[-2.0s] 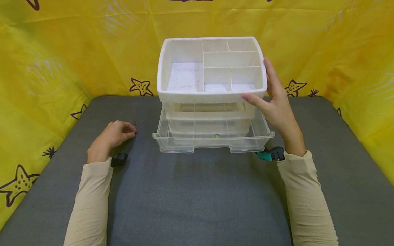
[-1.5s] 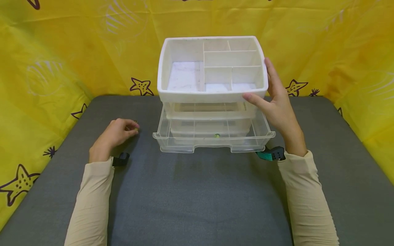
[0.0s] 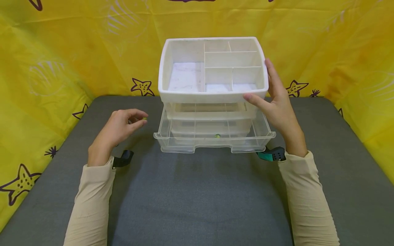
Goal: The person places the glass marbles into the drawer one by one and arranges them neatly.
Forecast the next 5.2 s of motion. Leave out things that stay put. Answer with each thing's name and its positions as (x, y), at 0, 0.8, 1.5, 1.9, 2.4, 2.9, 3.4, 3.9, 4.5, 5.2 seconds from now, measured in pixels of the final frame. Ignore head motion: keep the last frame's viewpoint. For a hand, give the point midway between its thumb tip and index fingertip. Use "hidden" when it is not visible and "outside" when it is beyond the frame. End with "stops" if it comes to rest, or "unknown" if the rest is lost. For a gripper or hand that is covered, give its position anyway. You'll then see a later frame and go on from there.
yellow glass marble: (145, 119) (146, 113) (147, 108) (153, 110) (162, 114) (173, 120) (181, 122) (191, 123) (198, 123) (204, 126)
left hand: (143, 121) (146, 115) (147, 109) (152, 112) (162, 116) (174, 122) (183, 124) (192, 125) (199, 124) (203, 129)

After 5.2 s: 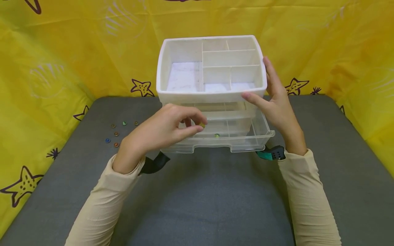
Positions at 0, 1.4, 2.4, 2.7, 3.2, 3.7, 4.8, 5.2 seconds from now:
yellow glass marble: (202, 126) (209, 137) stops
left hand: (202, 128) (204, 127) (169, 122) (163, 122) (152, 124) (145, 127) (134, 138) (128, 140)

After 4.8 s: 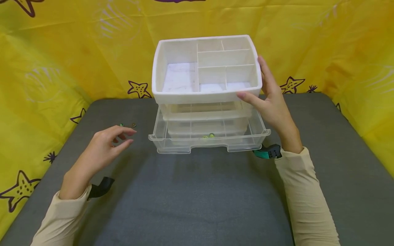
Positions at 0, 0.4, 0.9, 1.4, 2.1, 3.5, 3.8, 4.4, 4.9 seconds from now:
red glass marble: hidden hidden hidden hidden (115, 147) (122, 146) (124, 144) (129, 139) (133, 135)
left hand: (130, 139) (125, 142) (120, 144) (116, 146) (113, 148) (119, 148) (122, 147) (127, 142) (132, 138)

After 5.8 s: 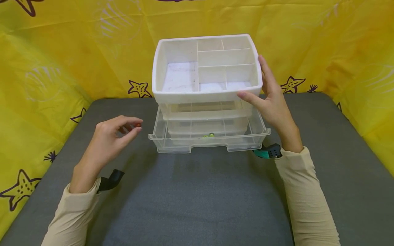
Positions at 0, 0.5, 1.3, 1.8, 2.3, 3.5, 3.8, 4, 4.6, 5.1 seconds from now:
red glass marble: (139, 125) (142, 120) (161, 116) (171, 114) (185, 118) (196, 126) (197, 128) (197, 129) hidden hidden
left hand: (137, 128) (141, 124) (159, 119) (170, 119) (186, 121) (196, 129) (197, 132) (197, 133) (193, 126) (172, 118)

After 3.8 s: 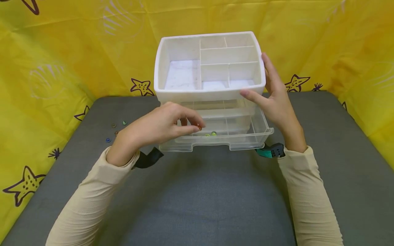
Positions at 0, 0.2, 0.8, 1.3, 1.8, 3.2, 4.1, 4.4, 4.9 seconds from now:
left hand: (199, 131) (199, 132) (195, 124) (174, 117) (162, 122) (127, 108) (123, 113) (120, 117) (117, 123)

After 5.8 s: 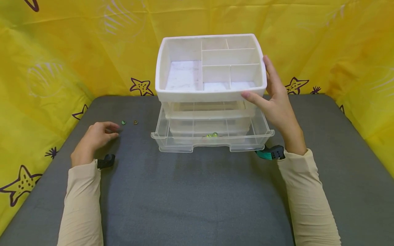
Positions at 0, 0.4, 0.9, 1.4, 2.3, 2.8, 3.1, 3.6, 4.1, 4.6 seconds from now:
amber glass marble: (116, 134) (117, 133) (119, 130) (122, 126) (127, 121) (130, 118) (132, 115) (138, 114) (144, 114) (147, 113)
left hand: (115, 132) (114, 134) (116, 132) (120, 128) (125, 123) (127, 120) (129, 118) (137, 116) (142, 117) (146, 116)

